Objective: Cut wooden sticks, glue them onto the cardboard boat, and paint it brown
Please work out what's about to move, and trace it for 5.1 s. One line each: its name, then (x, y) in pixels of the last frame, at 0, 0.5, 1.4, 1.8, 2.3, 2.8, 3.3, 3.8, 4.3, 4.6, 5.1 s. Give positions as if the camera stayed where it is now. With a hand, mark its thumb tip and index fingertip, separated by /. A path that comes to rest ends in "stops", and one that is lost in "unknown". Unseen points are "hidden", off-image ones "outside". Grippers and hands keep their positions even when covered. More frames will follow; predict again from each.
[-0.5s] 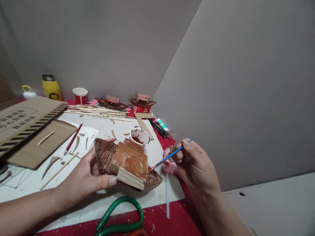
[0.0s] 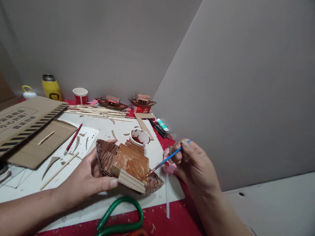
brown cardboard boat: (129, 168) (132, 175) (132, 173) (133, 176) (132, 174) (130, 171) (129, 167) (128, 166) (124, 160) stops
blue paintbrush: (167, 159) (159, 154) (162, 162) (156, 156) (164, 153) (173, 159) (173, 154) (175, 151) (172, 161) (172, 165) (185, 162)
left hand: (120, 179)/(113, 137) (122, 185)/(122, 147) (122, 186)/(122, 146) (123, 188)/(124, 150) (122, 186)/(123, 148) (119, 182)/(117, 141) (120, 177)/(115, 139) (118, 175)/(114, 139) (120, 173)/(109, 136) (122, 172)/(110, 135) (120, 174)/(108, 135)
right hand: (180, 141)/(177, 151) (180, 146)/(172, 150) (174, 143)/(173, 154) (176, 143)/(169, 149) (180, 141)/(176, 150) (183, 140)/(183, 152) (186, 138)/(185, 150) (189, 138)/(189, 149) (196, 150)/(186, 153) (192, 159)/(183, 160) (209, 158)/(197, 159)

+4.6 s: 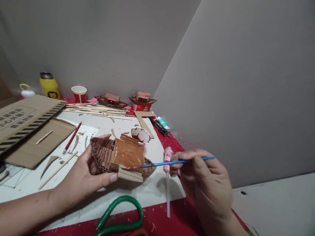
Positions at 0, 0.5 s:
blue paintbrush: (172, 163) (186, 160)
right hand: (194, 157)/(184, 158) (211, 156)/(199, 157)

